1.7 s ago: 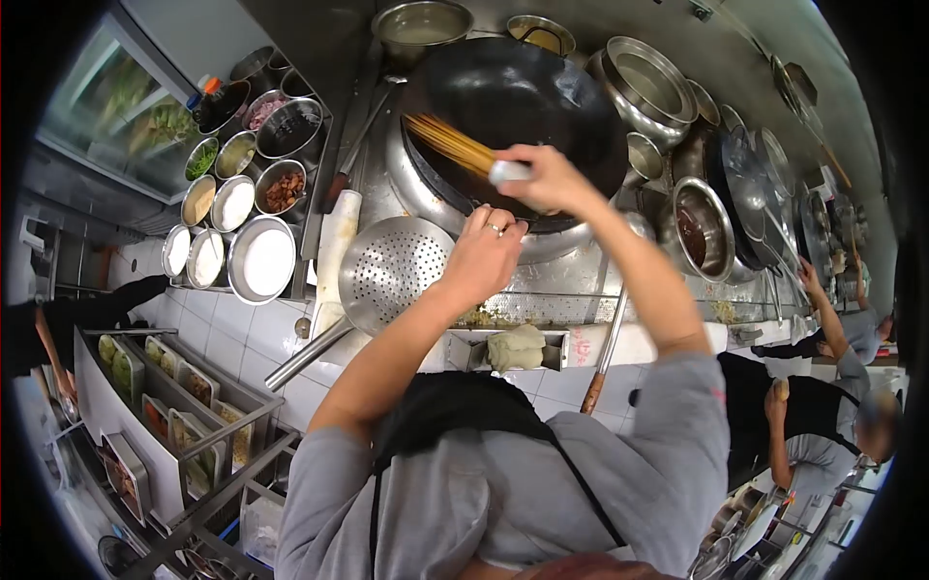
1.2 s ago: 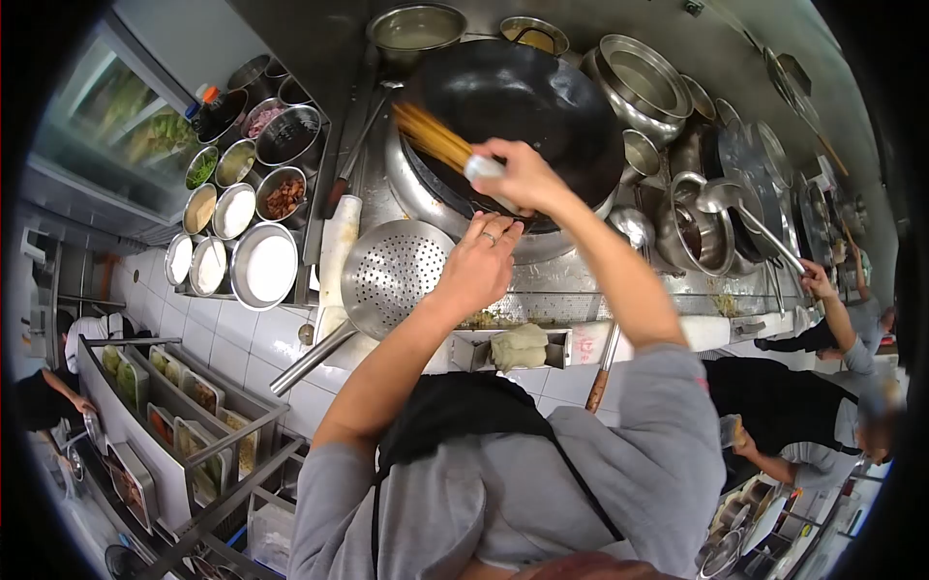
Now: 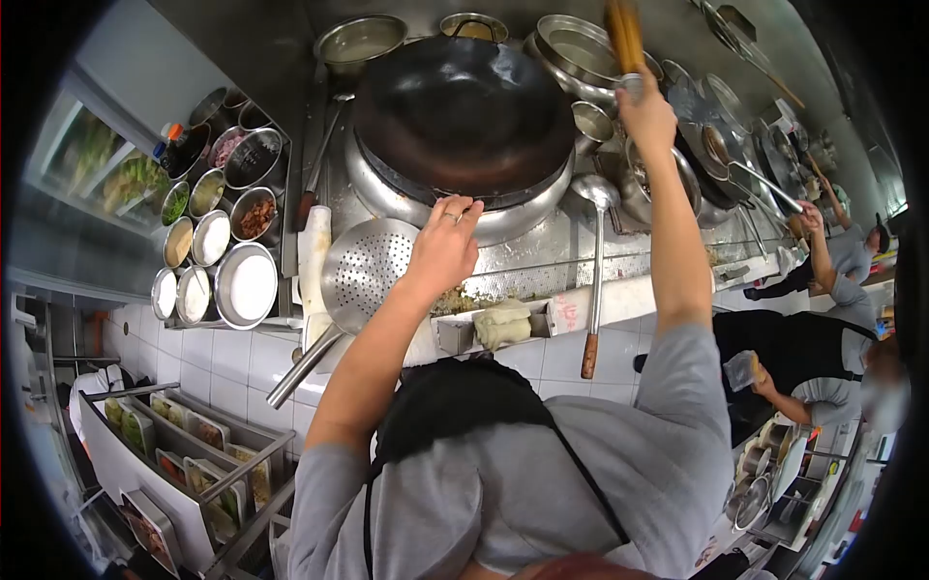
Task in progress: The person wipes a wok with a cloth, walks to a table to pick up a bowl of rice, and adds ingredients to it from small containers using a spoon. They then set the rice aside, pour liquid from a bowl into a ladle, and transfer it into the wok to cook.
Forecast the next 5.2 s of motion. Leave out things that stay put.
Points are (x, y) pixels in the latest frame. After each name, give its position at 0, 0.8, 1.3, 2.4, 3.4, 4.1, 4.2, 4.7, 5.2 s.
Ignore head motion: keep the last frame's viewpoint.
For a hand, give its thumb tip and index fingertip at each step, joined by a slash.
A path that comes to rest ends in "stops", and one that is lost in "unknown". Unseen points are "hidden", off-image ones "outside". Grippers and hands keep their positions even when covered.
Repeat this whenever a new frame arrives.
bamboo wok brush: (627, 51) (565, 264) stops
left hand: (471, 240)/(478, 205) (509, 204)/(487, 203) (493, 200)/(483, 178) (493, 199)/(469, 195) (495, 223)/(470, 204) (502, 197)/(480, 182) stops
right hand: (616, 92)/(636, 71) (564, 372)/(586, 359) (575, 519)/(576, 520) (621, 506)/(631, 510) stops

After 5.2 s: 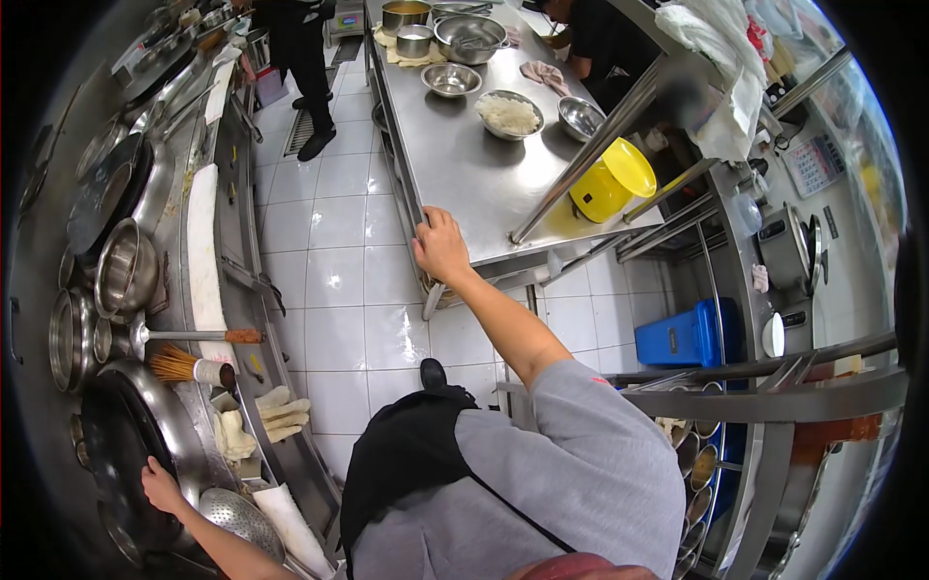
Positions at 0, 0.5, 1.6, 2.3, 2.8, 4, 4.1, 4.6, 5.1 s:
steel bowl of rice: (509, 116) (509, 116) (509, 116) (509, 116) (509, 116) (507, 115) (507, 115) (476, 149) (464, 179)
left hand: (148, 456)/(148, 467) (153, 461)/(146, 466) (164, 466)/(140, 466) (167, 478)/(168, 481) (170, 476)/(170, 480) (179, 478)/(175, 480) (178, 478)/(172, 479) (176, 469)/(171, 471) (284, 399)/(283, 401)

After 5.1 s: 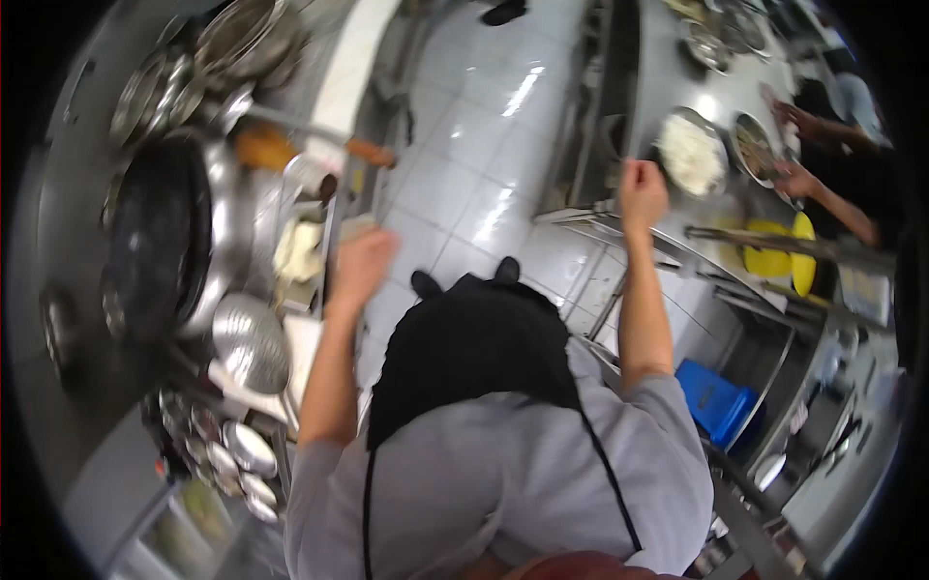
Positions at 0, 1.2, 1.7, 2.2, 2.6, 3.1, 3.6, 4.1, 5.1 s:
steel bowl of rice: (692, 154) (694, 152) (694, 154) (668, 151) (564, 212) (367, 285) (284, 348) (296, 393) (316, 506)
small metal spoon: hidden hidden hidden hidden hidden hidden hidden (244, 518) (247, 492)
left hand: (390, 244)/(386, 244) (412, 196)/(388, 174) (487, 241)/(485, 226) (601, 156)/(601, 153) (518, 209)/(512, 217) (336, 347)/(340, 338) (283, 405)/(283, 400) (306, 445)/(306, 442) (337, 530)/(335, 526)
right hand: (630, 159)/(632, 172) (621, 165)/(625, 157) (719, 176)/(743, 181) (695, 186)/(693, 181) (599, 186)/(582, 176) (408, 205)/(390, 198) (294, 404)/(257, 374) (269, 415)/(261, 423) (237, 488)/(233, 481)

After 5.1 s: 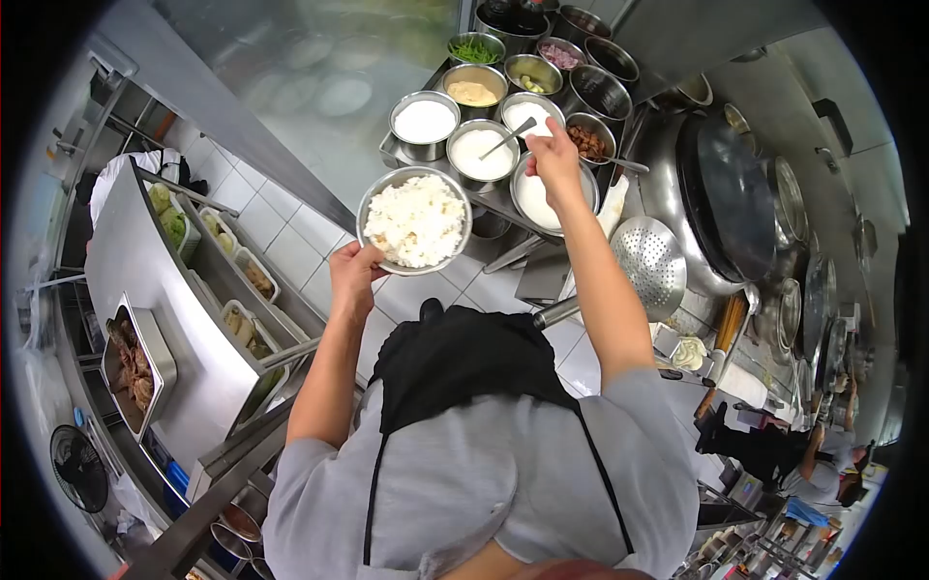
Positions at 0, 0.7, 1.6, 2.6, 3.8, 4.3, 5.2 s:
steel bowl of rice: (415, 220) (393, 219) (397, 248) (395, 212) (421, 211) (409, 231) (399, 238)
small metal spoon: (507, 139) (514, 134) (442, 105) (510, 149) (543, 132) (506, 91) (492, 92)
left hand: (377, 250)/(381, 246) (362, 252)/(367, 249) (376, 290)/(378, 285) (375, 253)/(378, 251) (398, 249)/(401, 246) (385, 272)/(387, 264) (375, 278)/(376, 271)
right hand: (529, 134)/(528, 127) (538, 153)/(534, 144) (463, 87)/(459, 88) (531, 146)/(528, 141) (576, 131)/(567, 126) (523, 89)/(522, 83) (527, 86)/(521, 86)

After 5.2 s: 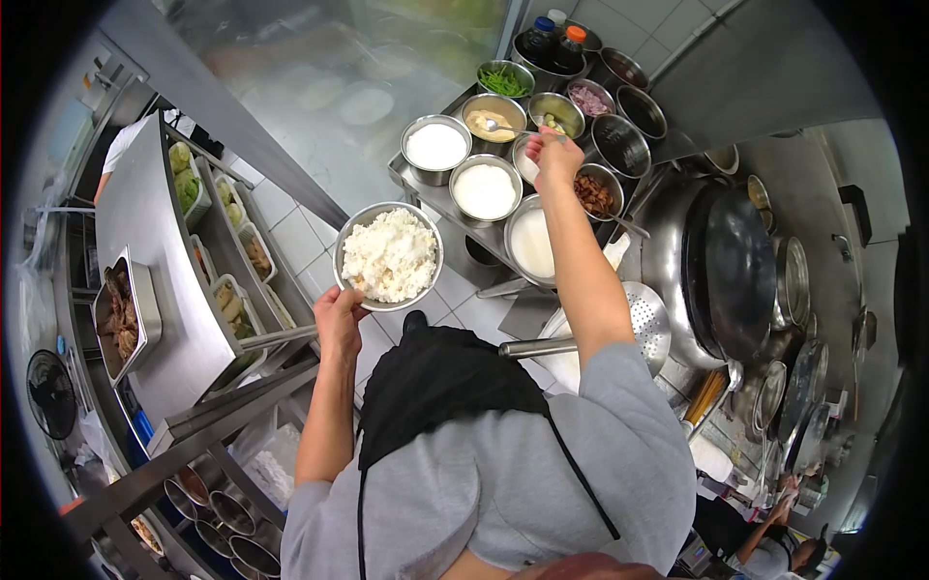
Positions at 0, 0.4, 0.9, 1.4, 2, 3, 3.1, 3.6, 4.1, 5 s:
steel bowl of rice: (389, 257) (400, 235) (411, 230) (430, 225) (621, 437) outside outside outside outside outside
small metal spoon: (508, 129) (538, 145) (526, 194) (511, 202) hidden hidden hidden hidden hidden hidden
left hand: (357, 292)/(359, 286) (373, 271)/(376, 264) (379, 263)/(381, 260) (377, 248)/(386, 235) (591, 402)/(601, 399) (617, 578)/(618, 576) outside/(617, 578) outside outside (550, 454)/(550, 453)
right hand: (545, 129)/(539, 127) (585, 151)/(577, 147) (560, 198)/(554, 192) (549, 222)/(551, 218) (587, 458)/(584, 456) outside outside outside outside (580, 576)/(587, 576)

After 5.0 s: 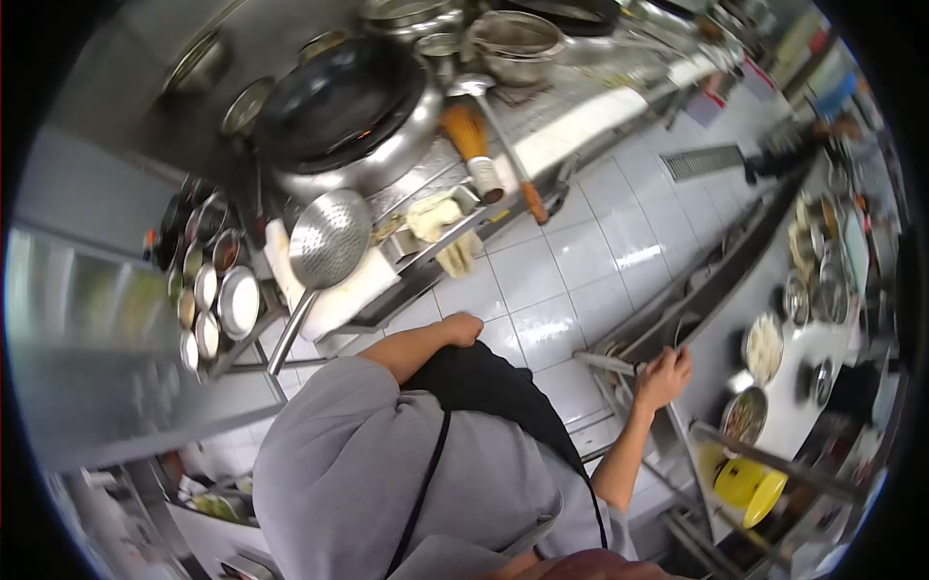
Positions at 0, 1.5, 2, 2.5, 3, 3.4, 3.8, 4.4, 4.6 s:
long steel ladle with wooden handle: (504, 146) (507, 134) (466, 77) (217, 27) (183, 58) (194, 37) (291, 22) (345, 103) (351, 77)
left hand: (468, 338)/(473, 336) (420, 293)/(421, 299) (360, 145)/(350, 129) (357, 160)/(341, 133) (354, 170)/(348, 151) (355, 171)/(350, 160) (360, 161)/(348, 144) (361, 148)/(346, 125) (357, 152)/(343, 128)
right hand: (664, 359)/(670, 348) (516, 167)/(513, 153) (499, 141)/(492, 119) (217, 39)/(218, 34) (177, 58)/(180, 57) (193, 23)/(199, 24) (301, 7)/(295, 22) (360, 96)/(365, 100) (355, 78)/(362, 81)

